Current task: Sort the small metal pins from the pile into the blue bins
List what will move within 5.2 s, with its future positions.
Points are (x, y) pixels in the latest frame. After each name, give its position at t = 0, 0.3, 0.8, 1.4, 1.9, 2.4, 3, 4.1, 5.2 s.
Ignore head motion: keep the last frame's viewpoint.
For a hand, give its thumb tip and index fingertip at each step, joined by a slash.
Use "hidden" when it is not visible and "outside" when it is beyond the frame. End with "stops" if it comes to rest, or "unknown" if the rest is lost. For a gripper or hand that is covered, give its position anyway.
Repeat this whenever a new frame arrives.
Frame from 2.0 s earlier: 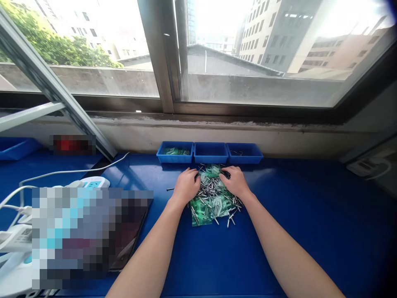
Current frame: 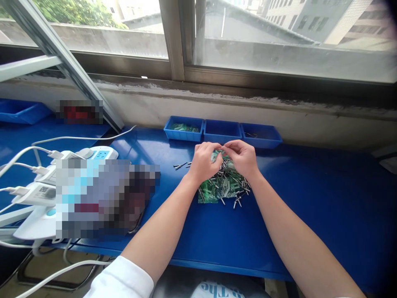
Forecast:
left hand: (221, 153)/(222, 148) (220, 151)/(222, 150) (218, 149)/(220, 147) (205, 147)/(208, 143) (204, 151)/(208, 147) (200, 154)/(208, 149) (203, 148)/(200, 143) (200, 153)/(190, 144) (207, 146)/(206, 147)
right hand: (224, 148)/(223, 147) (225, 147)/(225, 147) (227, 153)/(222, 144) (245, 144)/(258, 125) (225, 154)/(225, 146) (221, 159)/(221, 149) (223, 154)/(222, 150) (223, 156)/(222, 150) (226, 150)/(225, 144)

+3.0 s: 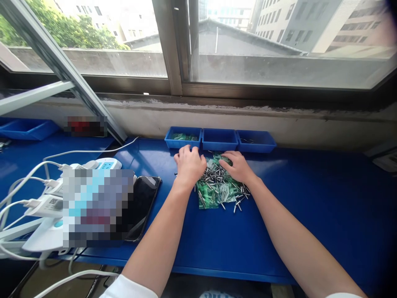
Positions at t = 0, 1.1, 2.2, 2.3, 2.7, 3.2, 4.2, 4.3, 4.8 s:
small metal pin: hidden hidden hidden hidden (219, 156) (239, 141) hidden hidden hidden
left hand: (202, 155)/(198, 151) (199, 160)/(190, 152) (205, 153)/(205, 154) (205, 155)/(204, 155) (212, 157)/(216, 158) (205, 151)/(208, 149) (216, 161)/(211, 152) (213, 162)/(210, 154) (210, 161)/(214, 158)
right hand: (221, 161)/(220, 156) (221, 162)/(220, 156) (223, 156)/(222, 151) (222, 157)/(220, 150) (222, 159)/(220, 158) (241, 148)/(238, 143) (232, 156)/(230, 152) (227, 160)/(226, 155) (224, 162)/(224, 159)

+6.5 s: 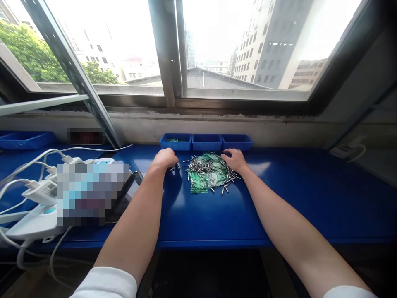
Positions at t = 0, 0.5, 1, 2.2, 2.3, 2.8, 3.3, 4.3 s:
small metal pin: hidden hidden (189, 160) (221, 141) (227, 139) hidden hidden hidden
left hand: (176, 163)/(175, 161) (187, 168)/(188, 166) (188, 160)/(188, 160) (195, 145)/(195, 143) (191, 146)/(191, 144) (199, 153)/(197, 151) (199, 150)/(197, 153) (202, 153)/(199, 157)
right hand: (223, 154)/(223, 152) (222, 155)/(222, 153) (221, 155)/(222, 153) (225, 145)/(223, 141) (229, 145)/(229, 138) (224, 153)/(223, 147) (220, 152)/(221, 147) (224, 156)/(225, 157)

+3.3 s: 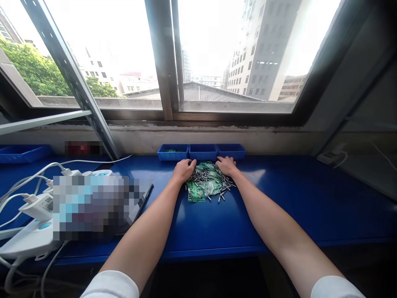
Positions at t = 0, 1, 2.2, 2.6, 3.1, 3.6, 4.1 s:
small metal pin: hidden hidden (207, 158) (228, 146) hidden hidden hidden
left hand: (196, 160)/(194, 163) (198, 162)/(196, 166) (204, 161)/(204, 157) (193, 162)/(193, 160) (202, 168)/(196, 163) (205, 171)/(200, 165) (202, 166)/(204, 163)
right hand: (216, 161)/(217, 157) (220, 165)/(221, 166) (212, 160)/(212, 160) (225, 158)/(227, 149) (215, 162)/(218, 152) (208, 166)/(208, 163) (206, 164)/(202, 163)

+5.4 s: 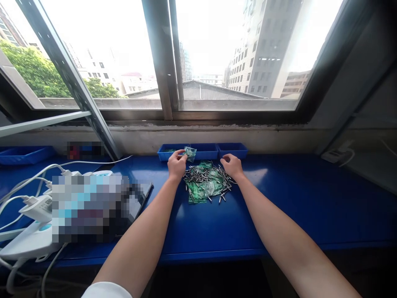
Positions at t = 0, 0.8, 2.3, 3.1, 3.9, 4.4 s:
small green circuit board: (190, 154) (172, 143) (170, 150) stops
left hand: (187, 155)/(186, 151) (171, 143)/(171, 142) (201, 169)/(200, 166) (199, 165)/(200, 164) (204, 169)/(204, 164) (202, 167)/(203, 164)
right hand: (221, 159)/(221, 158) (217, 156)/(216, 163) (210, 166)/(210, 167) (204, 172)/(204, 167) (206, 170)/(204, 165) (206, 165)/(201, 163)

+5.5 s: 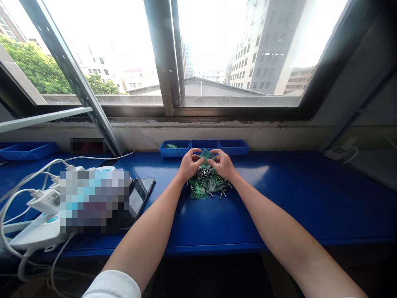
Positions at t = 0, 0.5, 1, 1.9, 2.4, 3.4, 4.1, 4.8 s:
small green circuit board: (206, 155) (191, 157) (173, 143) stops
left hand: (205, 159)/(202, 152) (188, 155)/(189, 156) (174, 144)/(171, 141) (181, 146)/(179, 145) (196, 159)/(196, 159) (202, 165)/(205, 162) (206, 159)/(207, 158) (203, 157)/(204, 159)
right hand: (207, 160)/(209, 153) (212, 158)/(213, 154) (212, 160)/(212, 156) (209, 161)/(210, 156) (202, 172)/(206, 163) (203, 173)/(204, 168) (209, 158)/(209, 166) (208, 158)/(208, 158)

